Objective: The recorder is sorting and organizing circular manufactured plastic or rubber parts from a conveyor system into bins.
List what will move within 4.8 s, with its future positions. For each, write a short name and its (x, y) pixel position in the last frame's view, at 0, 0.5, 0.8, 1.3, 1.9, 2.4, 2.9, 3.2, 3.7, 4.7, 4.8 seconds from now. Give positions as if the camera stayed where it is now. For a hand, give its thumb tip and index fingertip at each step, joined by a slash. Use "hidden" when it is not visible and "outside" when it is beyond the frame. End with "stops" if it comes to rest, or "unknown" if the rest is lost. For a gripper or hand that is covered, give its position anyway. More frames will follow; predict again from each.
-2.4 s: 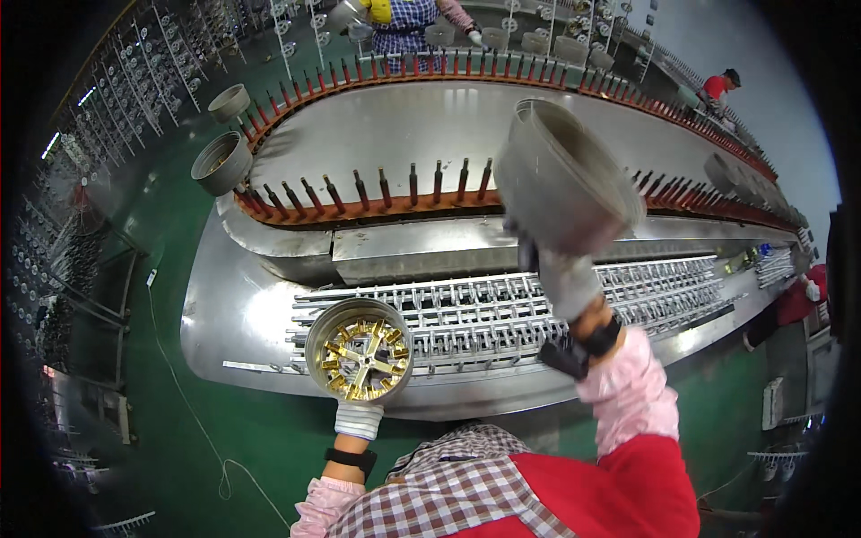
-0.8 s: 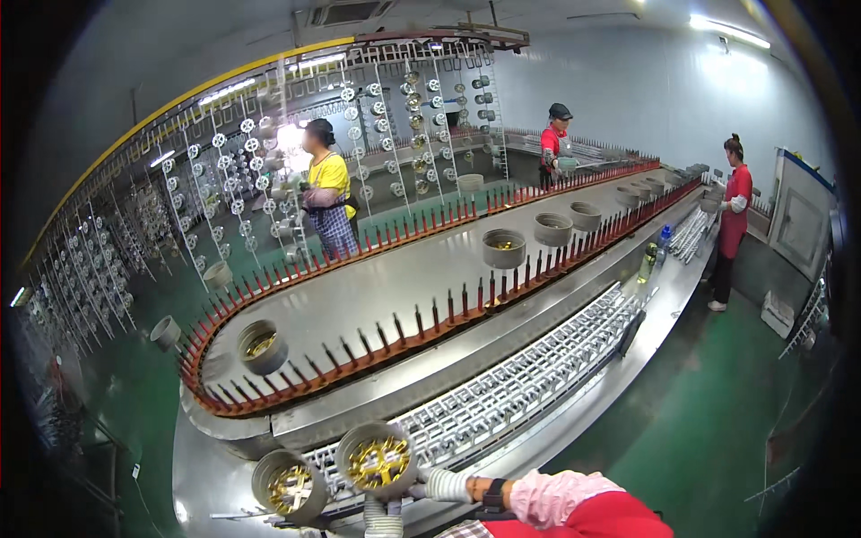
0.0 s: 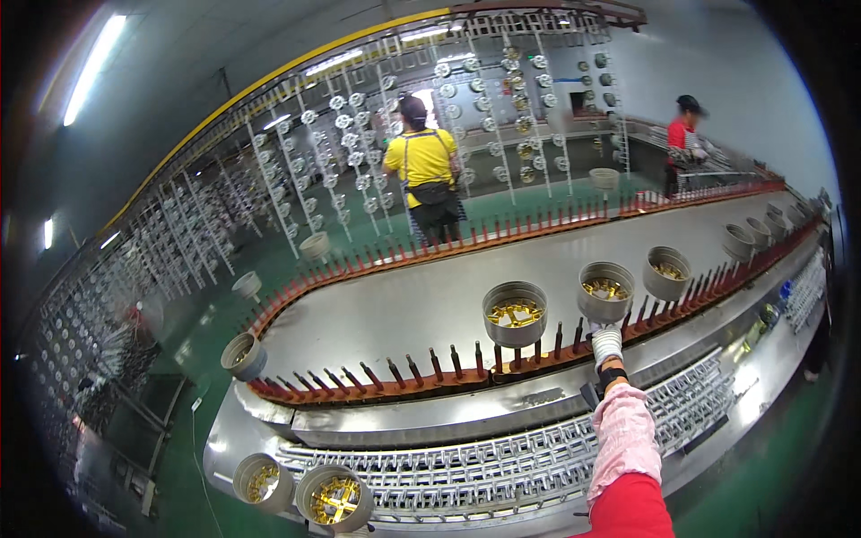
grey wheel rim with gold spokes: (605, 291) (604, 257) (553, 419) (488, 480) (482, 475) (557, 463) stops
grey wheel rim with gold spokes: hidden hidden hidden (731, 271) (731, 271) (731, 271) (731, 271) (691, 277) (734, 281) (652, 421) (643, 430)
left hand: (364, 529)/(367, 523) (385, 521)/(386, 516) (395, 520)/(393, 510) (397, 511)/(398, 498) (399, 519)/(391, 508) (474, 521)/(474, 512) (486, 524)/(481, 517) (503, 513)/(499, 509) (533, 494)/(525, 491) (544, 479)/(539, 471) (543, 480)/(539, 472)
right hand: (590, 329)/(599, 319) (591, 306)/(591, 306) (541, 458)/(537, 442) (486, 504)/(482, 491) (472, 508)/(467, 496) (551, 519)/(535, 510) (676, 303)/(681, 298) (660, 312)/(660, 310) (677, 298)/(671, 300) (620, 455)/(618, 446) (617, 459)/(615, 449)

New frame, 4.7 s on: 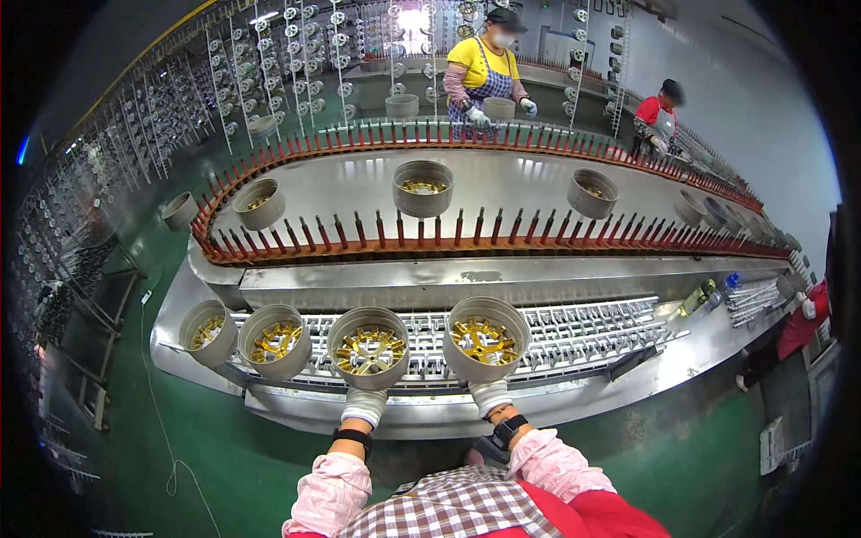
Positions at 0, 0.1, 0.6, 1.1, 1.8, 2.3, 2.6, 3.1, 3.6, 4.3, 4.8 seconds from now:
grey wheel rim with gold spokes: (487, 339) (476, 346) (462, 342) (486, 348) stops
dark blue-grey wheel rim with gold spokes: hidden hidden (697, 208) (697, 208) (664, 211) (668, 180) (658, 246) (585, 333) (575, 335) (554, 338) (600, 349)
left hand: (383, 378)/(383, 368) (382, 379)/(381, 369) (390, 390)/(383, 381) (453, 394)/(449, 386) (441, 409)/(438, 406) (448, 396)/(448, 402) (447, 400)/(446, 401) (453, 391)/(452, 380) (444, 399)/(440, 389) (440, 381)/(432, 374) (488, 386)/(484, 387)
right hand: (469, 376)/(470, 365) (465, 379)/(465, 368) (454, 384)/(453, 373) (564, 346)/(551, 336) (644, 241)/(644, 242) (651, 195)/(642, 195) (636, 290)/(633, 283) (562, 359)/(562, 351) (559, 358)/(559, 346) (548, 358)/(547, 347) (630, 362)/(618, 357)

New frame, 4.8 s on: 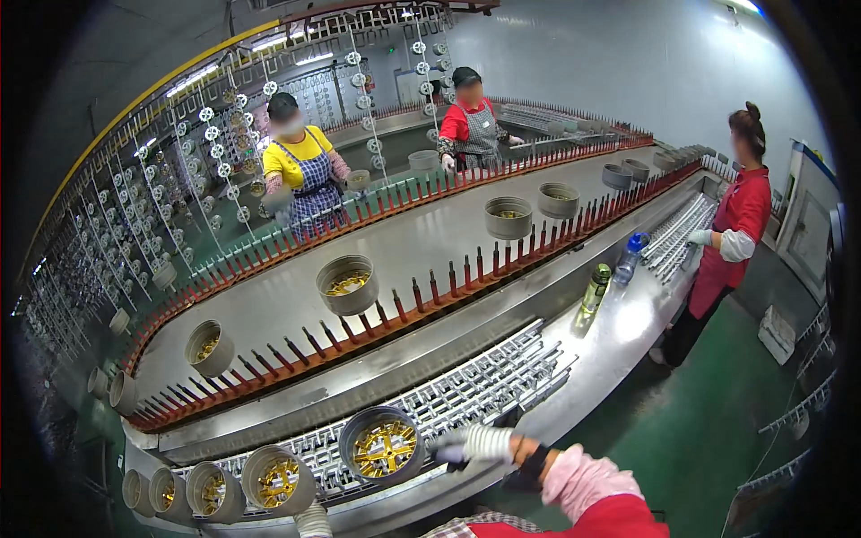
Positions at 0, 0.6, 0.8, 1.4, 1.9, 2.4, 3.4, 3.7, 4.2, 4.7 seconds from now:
grey wheel rim with gold spokes: (139, 492) (139, 492) (139, 492) (139, 492) (139, 492) (178, 488) (111, 499) hidden hidden hidden
grey wheel rim with gold spokes: (171, 494) (171, 494) (171, 494) (171, 494) (171, 494) (220, 484) (183, 480) (141, 529) hidden hidden
grey wheel rim with gold spokes: (215, 492) (215, 492) (215, 492) (215, 492) (215, 492) (284, 472) (264, 500) outside hidden hidden
grey wheel rim with gold spokes: (278, 480) (278, 480) (278, 480) (278, 480) (278, 480) (364, 444) (364, 512) outside outside hidden
dark blue-grey wheel rim with gold spokes: (381, 445) (381, 445) (381, 445) (381, 445) (381, 445) (472, 394) hidden hidden outside hidden
grey wheel rim with gold spokes: (509, 217) (498, 224) (483, 236) (553, 280) (544, 338) (538, 353) hidden hidden hidden hidden
long white pegged rack rod: (334, 498) (334, 498) (334, 498) (334, 498) (334, 498) (437, 449) (318, 530) outside hidden hidden
left hand: (315, 504)/(317, 504) (335, 512)/(334, 510) (344, 514)/(342, 513) (361, 510)/(353, 502) (361, 488)/(359, 487) (401, 474)/(394, 471) outside/(291, 534) outside unknown
right hand: (445, 457)/(435, 450) (492, 258)/(498, 257) (478, 269)/(480, 265) (540, 336)/(531, 327) (518, 376)/(511, 370) (541, 392)/(538, 389) (492, 487)/(477, 481) (502, 513)/(486, 512) (537, 503)/(521, 506) (525, 489)/(514, 486)

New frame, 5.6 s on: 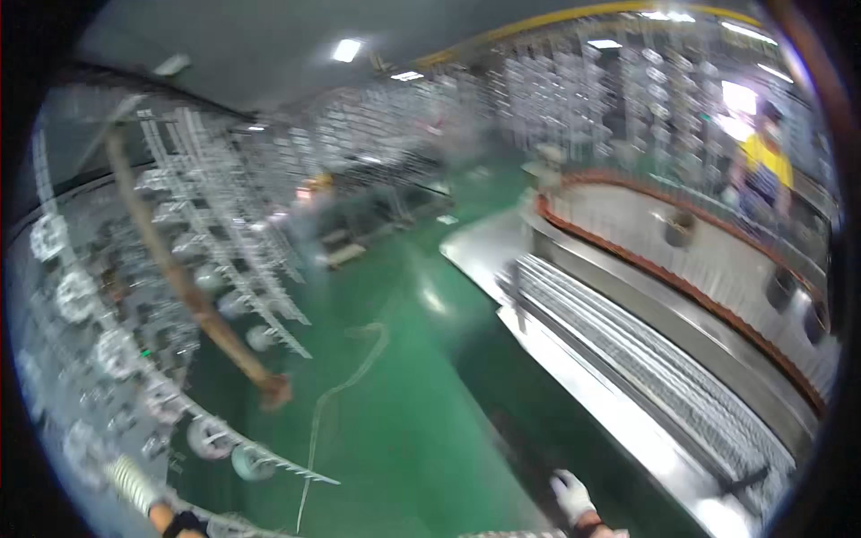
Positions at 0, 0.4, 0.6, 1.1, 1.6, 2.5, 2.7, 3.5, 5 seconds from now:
dark blue-grey wheel rim with gold spokes: (782, 286) (782, 286) (782, 286) (782, 286) (782, 286) (782, 286) (782, 286) (782, 286) (591, 164)
long white pegged rack rod: hidden hidden hidden hidden hidden hidden hidden (621, 368) (680, 397)
left hand: (106, 439)/(93, 444) (192, 410)/(174, 404) (285, 358)/(265, 348) (448, 282)/(446, 265) (511, 273)/(518, 264) (524, 236)/(530, 235) (512, 236)/(521, 229) (508, 276)/(512, 274) (603, 198)/(602, 192)
right hand: (561, 488)/(561, 479) (543, 475)/(549, 470) (555, 459)/(559, 455) (577, 379)/(577, 381) (587, 372)/(590, 376) (614, 356)/(613, 364) (666, 379)/(664, 360) (665, 383)/(663, 380) (727, 403)/(729, 397)

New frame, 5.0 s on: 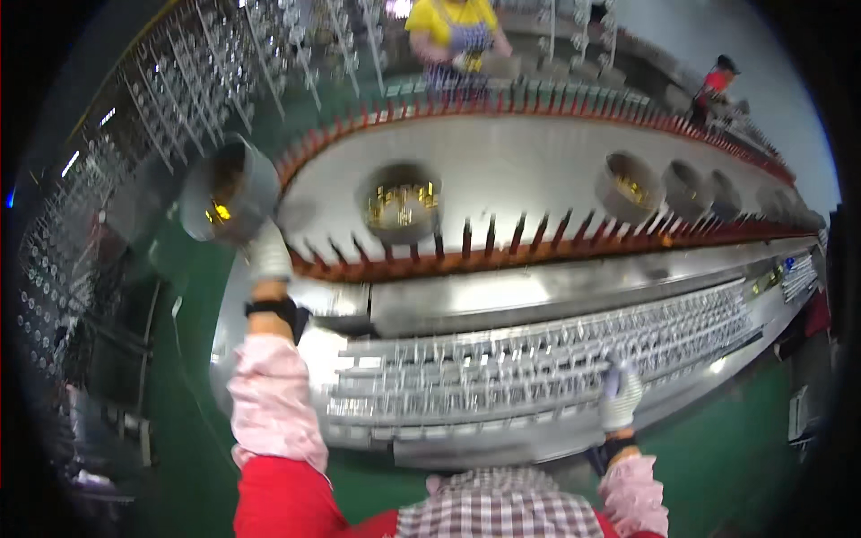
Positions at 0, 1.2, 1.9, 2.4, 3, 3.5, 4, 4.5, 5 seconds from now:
dark blue-grey wheel rim with gold spokes: (229, 192) (409, 416) (444, 429) (454, 413) stops
grey wheel rim with gold spokes: (686, 190) (686, 190) (561, 200) (633, 307) (595, 384) (589, 381) (567, 392) (558, 399) (558, 399)
grey wheel rim with gold spokes: hidden hidden (789, 240) (789, 240) (789, 240) (789, 240) (789, 240) (711, 202) (750, 218)
long white pegged rack rod: (552, 410) (548, 411) (600, 404) stops
left hand: (270, 225)/(267, 215) (429, 438)/(428, 426) (449, 452)/(450, 435) (457, 439)/(457, 420) (460, 438)/(461, 425) (468, 435)/(466, 424) (459, 435)/(455, 427) (426, 438)/(421, 434) (436, 445)/(432, 443)
right hand: (622, 372)/(618, 362) (611, 368)/(613, 363) (542, 234)/(543, 232) (595, 354)/(588, 347) (559, 416)/(558, 409) (552, 404)/(554, 397) (587, 419)/(575, 414) (673, 237)/(676, 233) (696, 246)/(691, 239)

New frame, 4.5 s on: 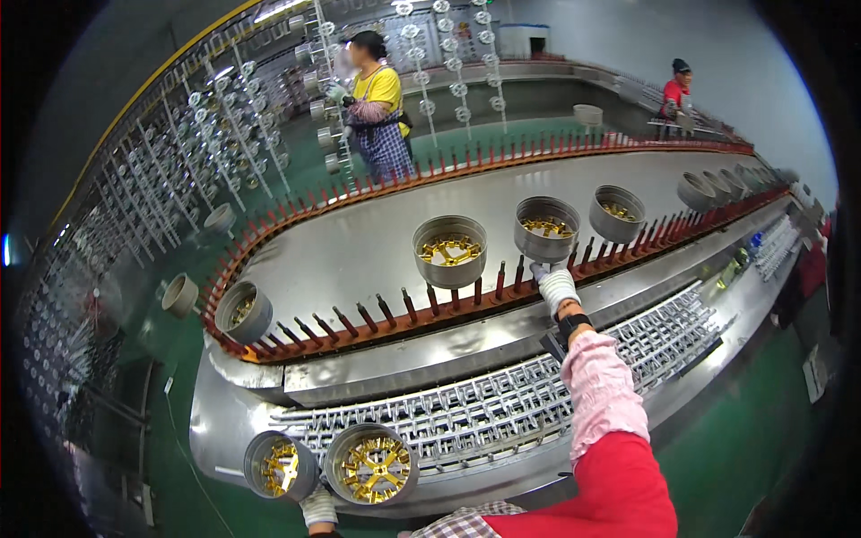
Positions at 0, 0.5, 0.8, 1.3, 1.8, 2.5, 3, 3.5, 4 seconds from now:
grey wheel rim with gold spokes: (546, 229) (550, 239) (556, 415) (500, 448) (501, 437) (560, 423) stops
grey wheel rim with gold spokes: hidden hidden (704, 221) (704, 221) (704, 221) (704, 221) (659, 218) (742, 273) (698, 357)
left hand: (323, 484)/(321, 480) (321, 488)/(320, 486) (326, 482)/(327, 483) (329, 472)/(330, 475) (330, 483)/(314, 475) (497, 462)/(489, 453) (513, 461)/(509, 458) (509, 465)/(504, 456) (525, 437)/(520, 422)
right hand: (547, 272)/(557, 266) (541, 283)/(534, 277) (546, 427)/(543, 430) (497, 450)/(496, 440) (485, 453)/(484, 439) (642, 270)/(644, 259) (621, 238)/(619, 238) (653, 312)/(647, 311) (631, 398)/(625, 398)

